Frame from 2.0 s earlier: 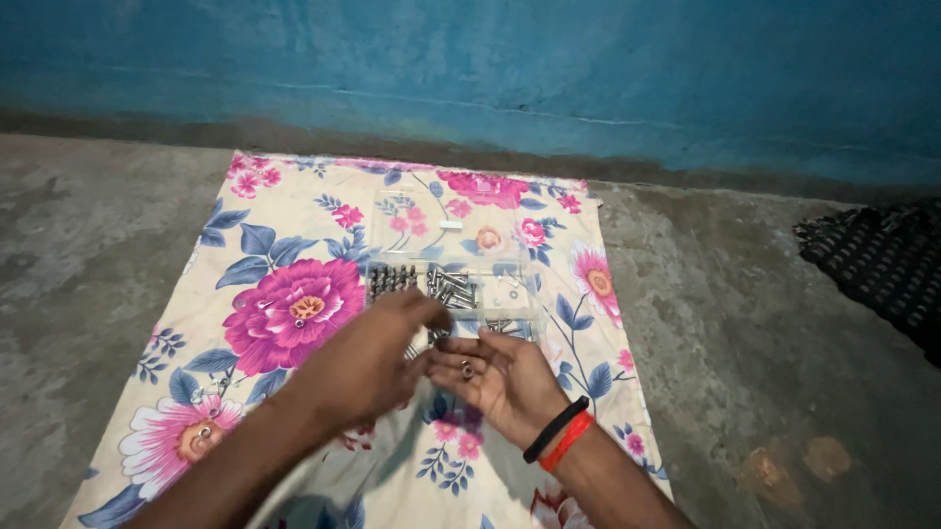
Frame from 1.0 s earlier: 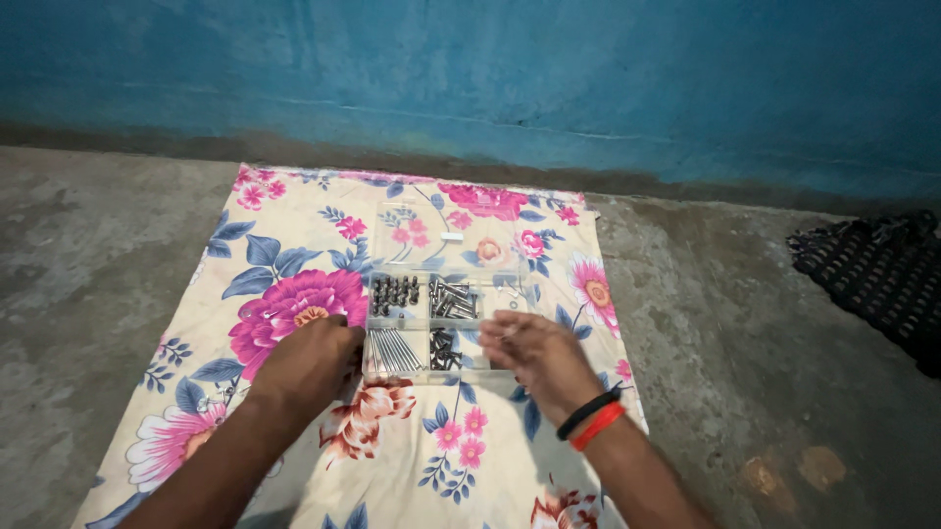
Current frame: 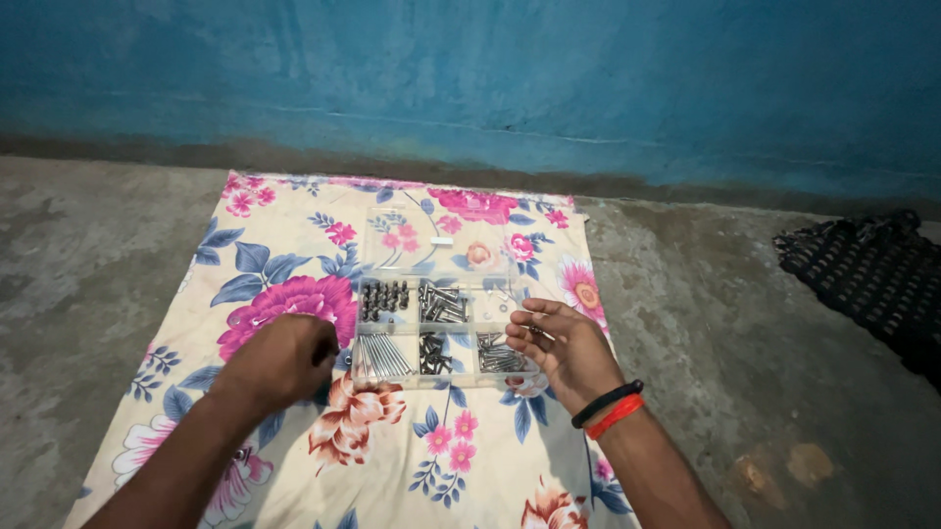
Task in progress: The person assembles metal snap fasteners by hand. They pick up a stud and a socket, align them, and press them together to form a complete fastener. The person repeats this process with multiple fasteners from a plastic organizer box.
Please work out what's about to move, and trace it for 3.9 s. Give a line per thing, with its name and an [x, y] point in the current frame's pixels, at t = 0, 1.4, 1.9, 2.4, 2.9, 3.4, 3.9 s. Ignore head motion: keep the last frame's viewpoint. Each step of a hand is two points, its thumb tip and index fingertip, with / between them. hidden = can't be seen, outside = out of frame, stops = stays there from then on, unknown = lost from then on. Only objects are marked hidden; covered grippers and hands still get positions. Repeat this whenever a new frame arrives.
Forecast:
small bunch of silver metal nuts: [531, 329] [501, 341] [476, 348] [473, 364] [525, 340] [540, 321] [549, 313]
left hand: [331, 357]/[329, 354] [346, 377]/[336, 370] [407, 323]/[404, 316] [462, 358]/[465, 340] [360, 358]/[349, 320] [364, 362]/[359, 327] [365, 370]/[365, 336]
right hand: [540, 314]/[527, 305] [512, 328]/[493, 319] [484, 356]/[467, 333] [488, 348]/[456, 334] [528, 311]/[516, 316] [559, 327]/[518, 290] [548, 318]/[528, 292]

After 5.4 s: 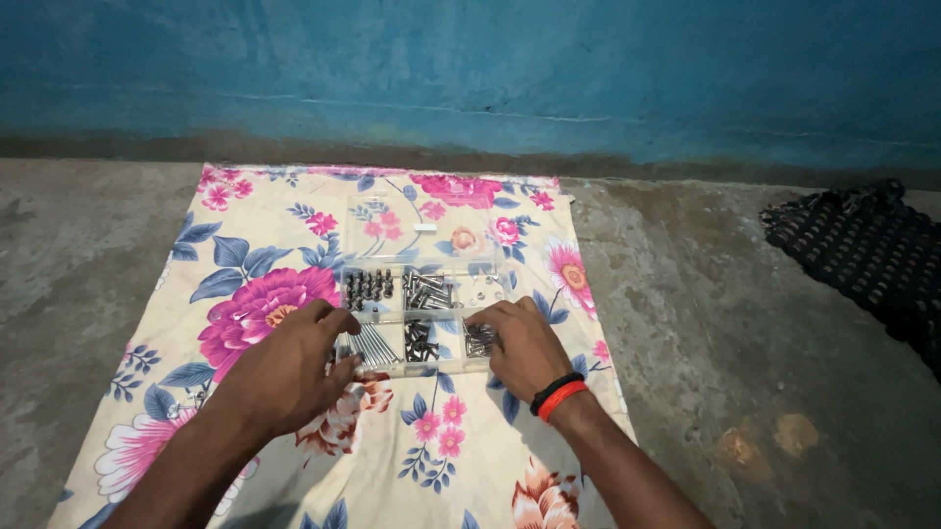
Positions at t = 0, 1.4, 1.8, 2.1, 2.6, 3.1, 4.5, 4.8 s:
left hand: [354, 363]/[354, 326] [354, 365]/[356, 325] [361, 366]/[357, 331] [362, 384]/[370, 325] [358, 376]/[359, 321] [358, 381]/[358, 325] [348, 332]/[341, 324] [408, 342]/[411, 324]
right hand: [505, 341]/[474, 323] [507, 340]/[481, 324] [511, 312]/[491, 281] [509, 313]/[514, 279] [496, 336]/[503, 298] [494, 334]/[503, 296] [453, 339]/[451, 313] [441, 332]/[408, 326]

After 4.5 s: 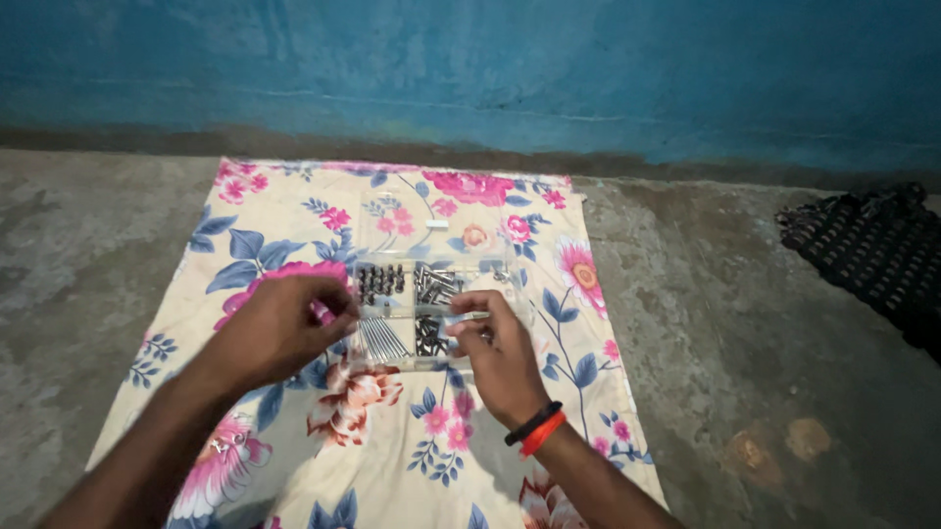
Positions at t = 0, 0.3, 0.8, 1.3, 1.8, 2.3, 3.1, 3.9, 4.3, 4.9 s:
small bunch of silver metal nuts: hidden hidden [479, 309] hidden hidden hidden hidden [454, 323] [473, 322] [472, 322]
left hand: [356, 322]/[349, 314] [414, 333]/[417, 315] [247, 321]/[243, 307] [263, 353]/[250, 334] [333, 348]/[333, 336] [310, 346]/[306, 308] [297, 326]/[293, 318] [302, 307]/[282, 302] [214, 385]/[193, 384] [212, 399]/[195, 401]
right hand: [459, 331]/[457, 305] [446, 324]/[415, 317] [490, 318]/[474, 299] [482, 293]/[480, 280] [463, 306]/[456, 300] [455, 313]/[454, 303] [479, 314]/[476, 308] [473, 328]/[448, 312] [488, 330]/[463, 308] [488, 326]/[466, 309]

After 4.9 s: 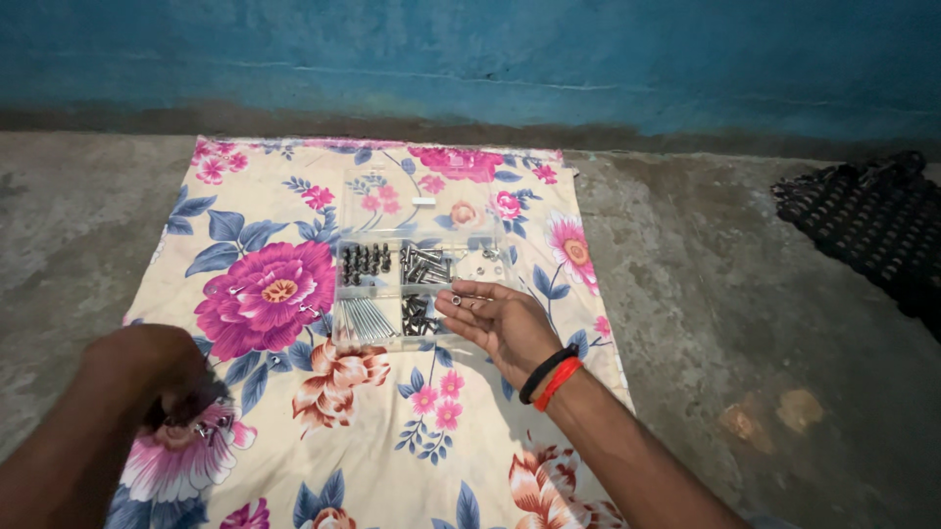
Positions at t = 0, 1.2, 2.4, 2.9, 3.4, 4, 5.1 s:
small bunch of silver metal nuts: [462, 301] [464, 303] [457, 302] [442, 317] [440, 300] [477, 280] [433, 310]
left hand: [199, 384]/[183, 386] [193, 411]/[182, 410] [237, 339]/[220, 330] [427, 319]/[416, 305] [418, 299]/[411, 264] [372, 356]/[368, 264] [421, 318]/[427, 294]
right hand: [478, 305]/[456, 288] [476, 306]/[457, 292] [475, 301]/[454, 293] [456, 308]/[421, 297] [457, 301]/[432, 285] [487, 288]/[467, 261] [453, 315]/[433, 293]

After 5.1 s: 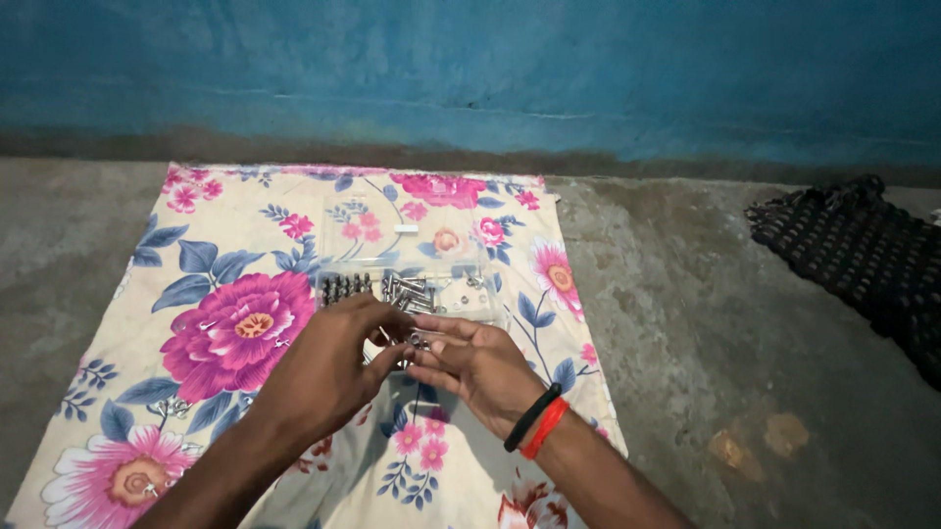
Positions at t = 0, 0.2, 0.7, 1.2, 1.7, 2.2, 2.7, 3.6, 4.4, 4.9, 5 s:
small bunch of silver metal nuts: [418, 342] [417, 340] [416, 335] [417, 338] [417, 330] [418, 335] [418, 335] [424, 326] [423, 322] [420, 330] [419, 330]
left hand: [405, 352]/[411, 327] [403, 353]/[411, 327] [414, 342]/[411, 329] [414, 342]/[406, 335] [413, 335]/[409, 331] [410, 337]/[414, 334] [410, 335]/[410, 337] [417, 339]/[418, 322] [411, 331]/[417, 316] [411, 341]/[416, 321] [409, 339]/[415, 321]
right hand: [437, 347]/[417, 324] [431, 339]/[415, 327] [437, 332]/[425, 325] [433, 341]/[425, 321] [428, 336]/[419, 316] [424, 341]/[421, 328] [427, 339]/[421, 328] [436, 330]/[428, 319] [439, 326]/[424, 319] [430, 335]/[424, 323] [428, 337]/[421, 324]

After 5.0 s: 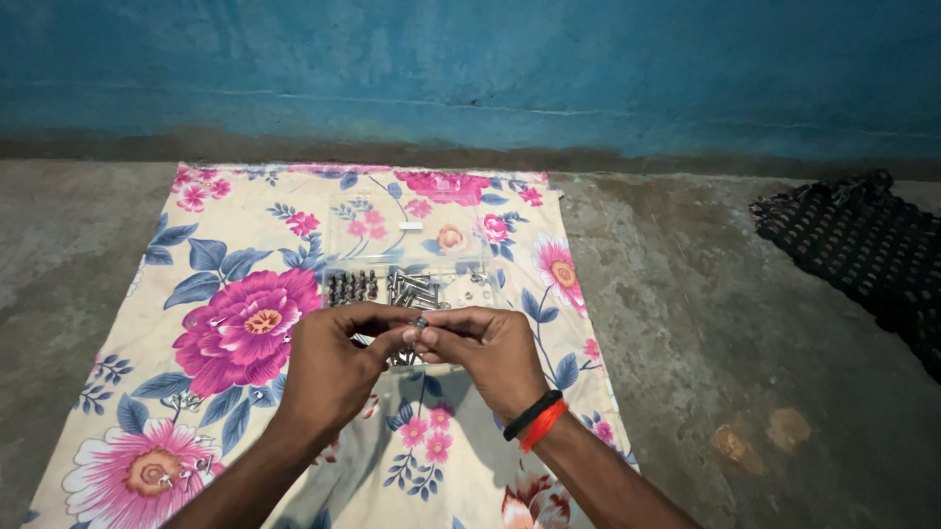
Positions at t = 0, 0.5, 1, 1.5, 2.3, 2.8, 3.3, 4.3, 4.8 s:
small bunch of silver metal nuts: [421, 325] [422, 324] [490, 279] [489, 275] [459, 283] stops
left hand: [412, 334]/[417, 316] [417, 334]/[413, 318] [388, 365]/[384, 292] [371, 393]/[392, 313] [377, 382]/[390, 318] [274, 306]/[279, 267] [257, 381]/[261, 367] [210, 414]/[196, 380] [206, 463]/[196, 450]
right hand: [430, 332]/[424, 320] [441, 330]/[425, 319] [505, 283]/[495, 274] [501, 281]/[495, 271] [510, 291]/[495, 259] [501, 301]/[484, 273] [483, 312]/[466, 292] [477, 307]/[461, 295] [477, 309]/[460, 298]

